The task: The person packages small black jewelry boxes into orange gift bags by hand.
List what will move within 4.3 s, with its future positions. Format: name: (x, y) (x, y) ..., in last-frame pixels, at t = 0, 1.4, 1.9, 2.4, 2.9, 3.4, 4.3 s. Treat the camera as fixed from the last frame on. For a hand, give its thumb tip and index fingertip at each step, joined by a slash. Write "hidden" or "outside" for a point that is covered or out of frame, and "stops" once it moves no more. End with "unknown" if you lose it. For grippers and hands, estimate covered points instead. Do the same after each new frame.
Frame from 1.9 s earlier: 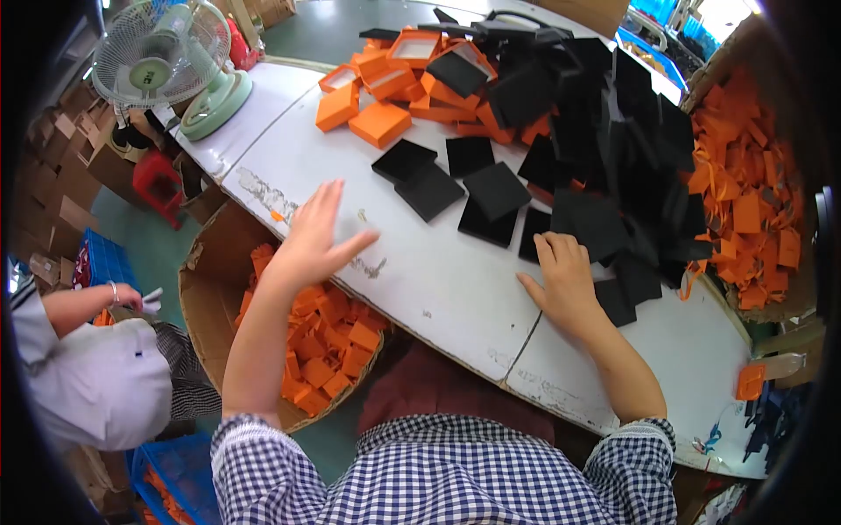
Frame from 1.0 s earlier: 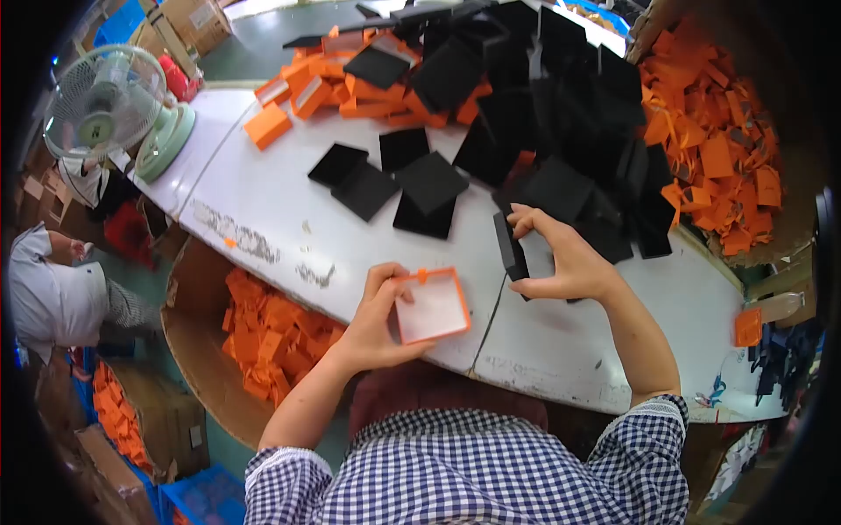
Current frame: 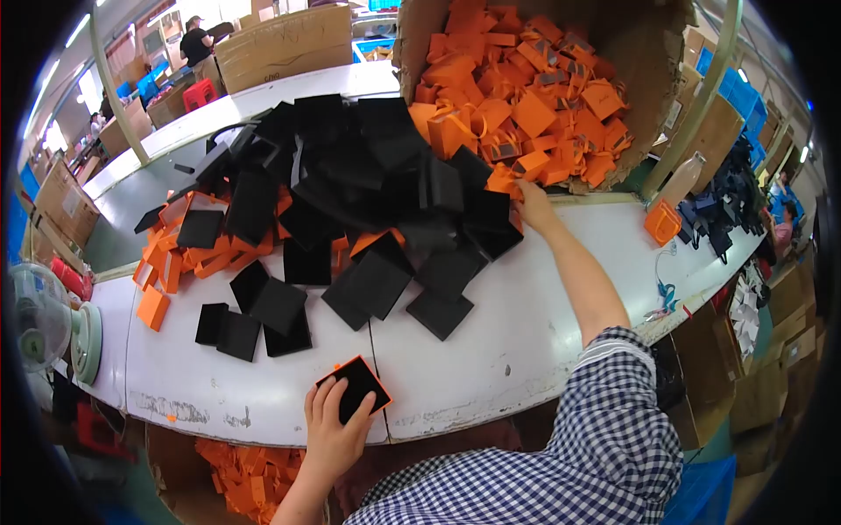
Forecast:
orange box tray: (353, 390) (331, 414) (353, 427) (356, 426) (354, 428) (357, 445) (268, 479)
black foam pad: (353, 390) (335, 415) (334, 420) (333, 416) (333, 419) (335, 441) hidden
orange gift bag sleeve: (507, 184) (448, 382) (438, 376) (448, 385) (434, 388) (420, 401) (298, 473)
left hand: (369, 420)/(371, 399) (351, 440)/(319, 397) (348, 442)/(317, 403) (347, 439)/(317, 406) (349, 439)/(318, 406) (355, 477)/(301, 410) (325, 509)/(262, 438)
right hand: (516, 196)/(514, 184) (460, 421)/(436, 353) (392, 375)/(391, 367) (395, 362)/(399, 357) (446, 417)/(444, 388) (451, 428)/(437, 391) (378, 450)/(342, 397)

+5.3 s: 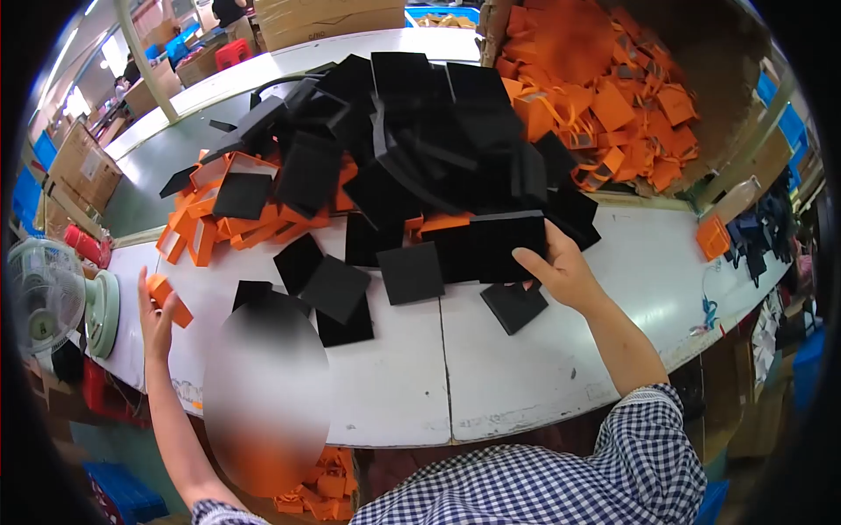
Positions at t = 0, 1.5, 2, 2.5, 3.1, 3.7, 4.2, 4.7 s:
orange box tray: (170, 301) (440, 398) (412, 402) (404, 407) (450, 440) (425, 455) hidden hidden
black foam pad: (510, 247) (441, 397) (413, 403) (404, 408) (450, 441) hidden hidden hidden
orange gift bag sleeve: hidden (611, 161) (531, 366) (506, 374) (514, 392) (436, 451) hidden hidden
orange box tray: hidden hidden hidden hidden hidden hidden (246, 228) (266, 226)
black foam pad: (411, 273) (411, 273) (411, 273) (411, 273) (411, 273) (411, 273) (411, 274) (454, 311)
left hand: (179, 299)/(155, 273) (446, 430)/(456, 400) (419, 433)/(422, 397) (411, 436)/(370, 383) (450, 477)/(393, 395) (453, 494)/(393, 413) (265, 273)/(211, 231) (271, 238)/(243, 211)
right hand: (514, 251)/(512, 233) (614, 178)/(615, 155) (532, 406)/(528, 380) (487, 354)/(489, 349) (536, 420)/(550, 384) (472, 477)/(453, 437) (441, 289)/(420, 264) (471, 307)/(460, 277)

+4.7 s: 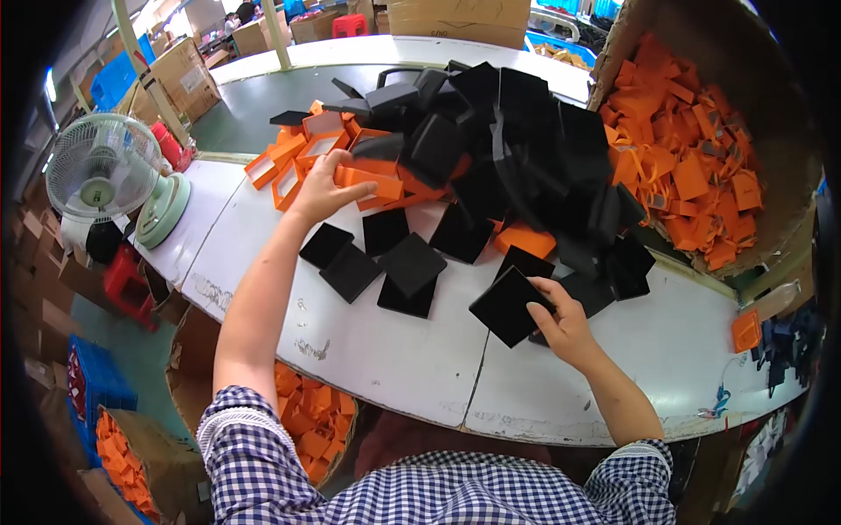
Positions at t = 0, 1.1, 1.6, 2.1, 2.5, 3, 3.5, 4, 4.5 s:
orange box tray: (369, 182) (458, 358) stops
black foam pad: (511, 306) (458, 358) stops
orange gift bag sleeve: hidden hidden hidden hidden (631, 394) (631, 394) (631, 394) (631, 394) (580, 346)
large cardboard box of orange bags: (690, 138) (690, 138) (691, 140) (693, 161) (700, 161) (689, 162) stops
black foam pad: (325, 245) (325, 245) (325, 245) (325, 245) (325, 245) (325, 245) (325, 245) (386, 231) hidden
black foam pad: (351, 273) (351, 273) (351, 273) (351, 273) (351, 273) (351, 273) (351, 273) (400, 251) hidden
black foam pad: (413, 264) (413, 264) (413, 264) (413, 264) (413, 264) (413, 264) (413, 264) (460, 280) hidden
black foam pad: (555, 326) (555, 326) (555, 326) (555, 326) (555, 326) (555, 326) (555, 326) (532, 310) hidden
left hand: (372, 193)/(351, 163) (456, 392)/(475, 367) (570, 108)/(555, 56) (606, 59)/(588, 58) (613, 79)/(600, 82) (628, 89)/(618, 55) (375, 330)/(348, 231) (413, 262)/(378, 214) (428, 261)/(417, 210)
right hand: (528, 306)/(526, 278) (658, 318)/(677, 300) (739, 261)/(740, 266) (732, 278)/(730, 280) (731, 275)/(726, 286) (756, 292)/(749, 290) (578, 383)/(560, 330) (565, 340)/(579, 283) (557, 379)/(594, 328)

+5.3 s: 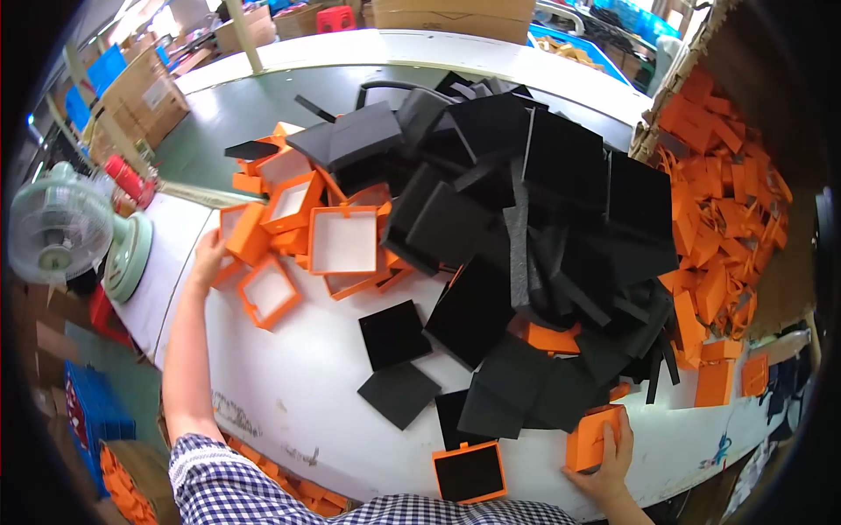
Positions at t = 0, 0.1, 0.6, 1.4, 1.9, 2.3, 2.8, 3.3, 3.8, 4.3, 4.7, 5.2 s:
orange box tray: (469, 474) (469, 474) (469, 474) (434, 498) (441, 497) outside outside hidden hidden hidden hidden hidden
black foam pad: (469, 474) (469, 474) (469, 474) (434, 500) (441, 499) outside hidden hidden hidden hidden hidden hidden
orange gift bag sleeve: (594, 438) (593, 438) (591, 468) (550, 490) (561, 488) (545, 512) outside hidden hidden hidden hidden hidden
orange box tray: (268, 291) (268, 291) (268, 291) (268, 291) (268, 291) (268, 291) (268, 291) (268, 291) outside (502, 524) (501, 520) (462, 515)
black foam pad: hidden hidden hidden hidden hidden (560, 448) (560, 448) (552, 400) (516, 513) (498, 518) (496, 514) (459, 512)
orange gift bag sleeve: (714, 383) (714, 383) (714, 383) (714, 383) (714, 383) (714, 383) (714, 383) (714, 383) (714, 383) (714, 383) (718, 392) (584, 499)
orange box tray: (226, 272) (234, 291) (239, 325) stops
orange box tray: (234, 223) (235, 249) (242, 294) stops
orange box tray: (247, 232) (257, 253) (267, 266) stops
left hand: (228, 238)/(230, 230) (236, 265)/(227, 256) outside/(425, 484) (428, 514)/(422, 496) (435, 511)/(430, 483) outside/(476, 522) outside (328, 414)/(286, 366) outside/(439, 492) outside/(504, 510) (475, 524)/(503, 518) (449, 520)/(472, 501)
right hand: (563, 471)/(605, 424) (564, 468)/(606, 425) (570, 505)/(612, 465) (541, 475)/(553, 463) (562, 517)/(582, 500) outside/(575, 522) outside (552, 414)/(572, 376) (531, 500)/(540, 478) (574, 491)/(596, 482) (706, 406)/(725, 394) (571, 509)/(596, 481)

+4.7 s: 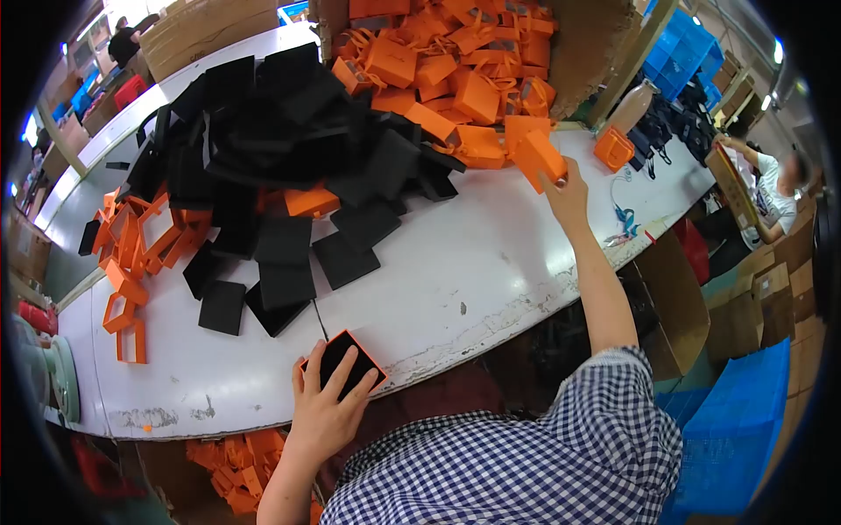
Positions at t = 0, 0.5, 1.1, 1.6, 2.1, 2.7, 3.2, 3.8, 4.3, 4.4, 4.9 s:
orange box tray: (347, 367) (309, 378) (303, 374) (328, 404) (242, 477) hidden hidden hidden hidden hidden hidden
black foam pad: (347, 367) (308, 378) (302, 375) (325, 405) hidden hidden hidden hidden hidden hidden hidden
orange gift bag sleeve: (539, 160) (413, 307) (410, 311) (394, 367) (255, 472) hidden hidden hidden hidden hidden hidden
orange box tray: (131, 341) (131, 341) (131, 341) (131, 341) (131, 341) (133, 368) (304, 403) (342, 367) (354, 364) (353, 363) (351, 372)
black foam pad: (346, 259) (346, 259) (346, 259) (346, 259) (346, 259) (346, 259) (367, 262) (347, 366) (348, 364) (346, 364) (351, 371)
orange gift bag sleeve: hidden (519, 155) (519, 155) (519, 155) (519, 155) (519, 155) (519, 155) (519, 155) (523, 151) (526, 154) (472, 306)
left hand: (360, 399)/(371, 375) (330, 404)/(322, 367) (326, 404)/(283, 359) (355, 440)/(298, 354) (289, 498)/(213, 423) (155, 381)/(144, 394) (338, 423)/(272, 379) (367, 395)/(326, 349) (370, 398)/(371, 366) (368, 400)/(369, 367) (368, 411)/(353, 357)
right hand: (536, 178)/(554, 160) (417, 326)/(407, 280) (429, 325)/(439, 302) (437, 391)/(434, 346) (369, 372)/(333, 319) (392, 331)/(366, 285) (363, 257)/(346, 244) (365, 384)/(361, 366) (513, 171)/(539, 148) (514, 186)/(543, 151) (456, 306)/(481, 269)

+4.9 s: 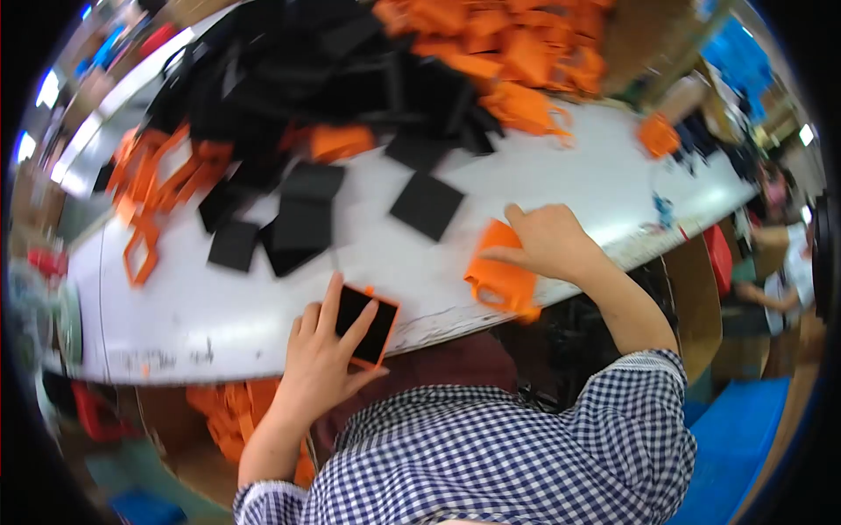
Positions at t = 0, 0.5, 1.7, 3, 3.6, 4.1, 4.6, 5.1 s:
orange box tray: (364, 324) (321, 333) (263, 344) (218, 425) hidden hidden hidden hidden
black foam pad: (364, 324) (342, 325) (280, 335) hidden hidden hidden hidden hidden
orange gift bag sleeve: (503, 269) (461, 303) (429, 285) (240, 420) hidden hidden hidden hidden
orange box tray: (141, 253) (141, 253) (141, 253) (141, 253) (143, 282) (340, 329) (375, 315) (364, 316)
black foam pad: (427, 205) (427, 205) (427, 205) (427, 205) (394, 208) (409, 255) (378, 316) (362, 316)
left hand: (377, 369)/(369, 308) (343, 377)/(314, 304) (306, 380)/(256, 338) (266, 452)/(194, 367) (156, 276)/(143, 297) (366, 362)/(294, 294) (385, 349)/(353, 297) (377, 354)/(380, 312)
right hand: (487, 267)/(518, 231) (444, 320)/(428, 265) (461, 312)/(465, 283) (409, 285)/(376, 235) (411, 215)/(403, 182) (397, 219)/(400, 216) (411, 280)/(414, 256) (532, 141)/(533, 102)

